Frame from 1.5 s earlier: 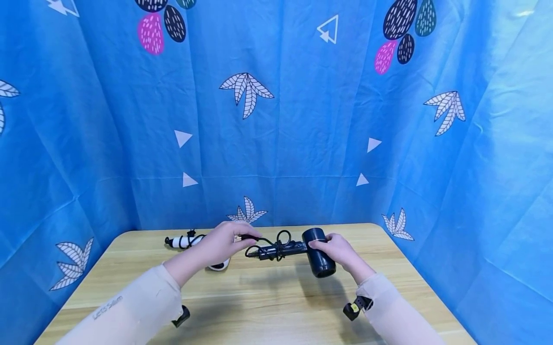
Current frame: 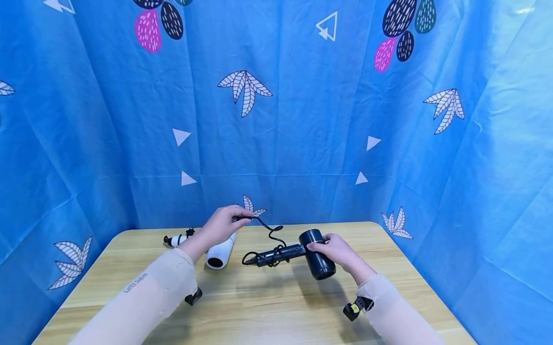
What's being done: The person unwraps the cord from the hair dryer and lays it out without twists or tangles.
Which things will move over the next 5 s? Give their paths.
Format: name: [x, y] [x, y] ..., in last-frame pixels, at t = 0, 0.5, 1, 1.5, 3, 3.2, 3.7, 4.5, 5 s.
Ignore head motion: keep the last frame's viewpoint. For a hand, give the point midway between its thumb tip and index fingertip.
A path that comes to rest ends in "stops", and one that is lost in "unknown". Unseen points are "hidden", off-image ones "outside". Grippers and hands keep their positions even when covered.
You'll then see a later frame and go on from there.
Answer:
black hair dryer with power cord: [307, 250] [308, 250] [309, 250] [311, 248] [321, 249] [323, 250] [327, 252] [331, 256] [332, 258]
left hand: [248, 219] [247, 231] [244, 242] [242, 252] [223, 262] [218, 262] [205, 263] [188, 270] [177, 273]
right hand: [311, 247] [312, 247] [314, 247] [316, 245] [327, 247] [329, 248] [332, 251] [336, 253] [338, 256]

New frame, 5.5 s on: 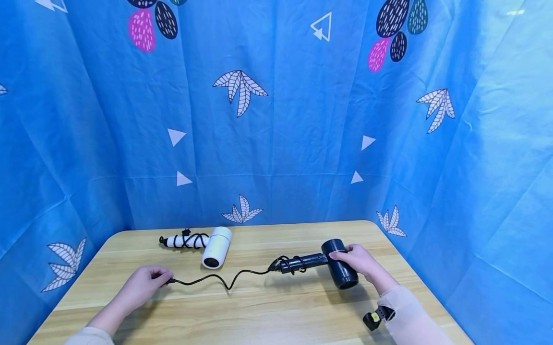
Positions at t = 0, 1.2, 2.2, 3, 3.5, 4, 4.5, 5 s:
left hand: [167, 277] [165, 288] [165, 287] [167, 282] [167, 278] [169, 278] [173, 276] [190, 268]

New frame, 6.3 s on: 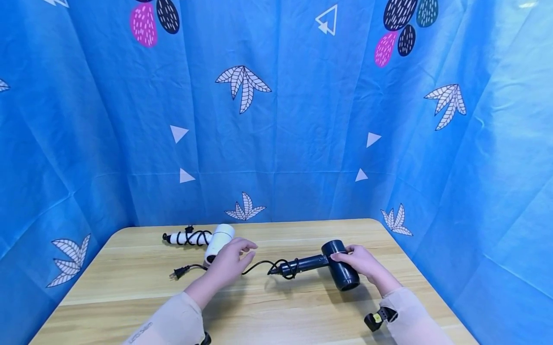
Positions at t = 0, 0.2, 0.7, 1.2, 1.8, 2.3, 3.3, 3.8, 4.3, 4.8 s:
left hand: [252, 251] [255, 252] [262, 258] [262, 266] [261, 271] [259, 270] [255, 243] [255, 239] [257, 247] [259, 261]

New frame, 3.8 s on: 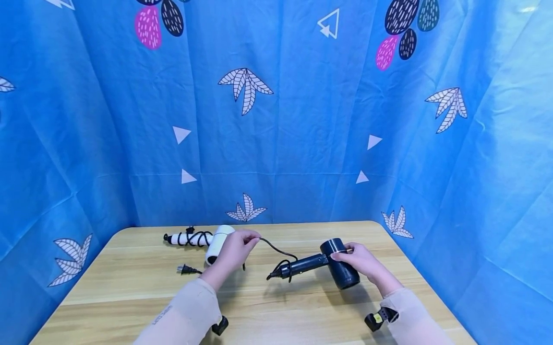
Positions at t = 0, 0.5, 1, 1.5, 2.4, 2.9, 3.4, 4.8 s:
black hair dryer with power cord: [329, 260] [329, 258] [330, 255] [330, 253] [329, 252] [330, 253] [331, 256] [340, 254]
left hand: [256, 240] [257, 248] [260, 262] [261, 270] [249, 272] [242, 260] [227, 245] [187, 230]
right hand: [333, 254] [334, 252] [336, 249] [337, 248] [335, 248] [336, 248] [336, 251] [346, 249]

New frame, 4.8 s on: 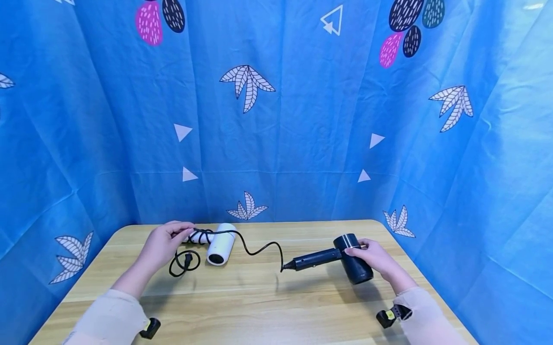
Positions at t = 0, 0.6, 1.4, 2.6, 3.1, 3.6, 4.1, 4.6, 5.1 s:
black hair dryer with power cord: [342, 254] [350, 251] [365, 251] [378, 261] [381, 265] [385, 268] stops
left hand: [188, 228] [177, 230] [172, 249] [184, 278] [191, 288] [192, 293] [190, 294] [186, 288] [183, 287]
right hand: [347, 249] [358, 245] [373, 246] [383, 258] [386, 262] [389, 264] [392, 267] stops

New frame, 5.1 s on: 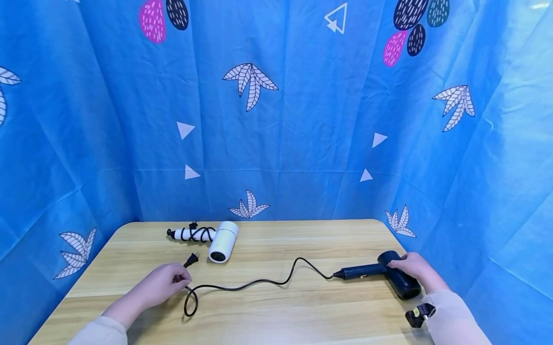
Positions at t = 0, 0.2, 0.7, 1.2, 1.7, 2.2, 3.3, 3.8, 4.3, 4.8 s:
left hand: [186, 284] [185, 287] [179, 290] [163, 287] [152, 289] [143, 294] [144, 294] [146, 292] [148, 288] [149, 280]

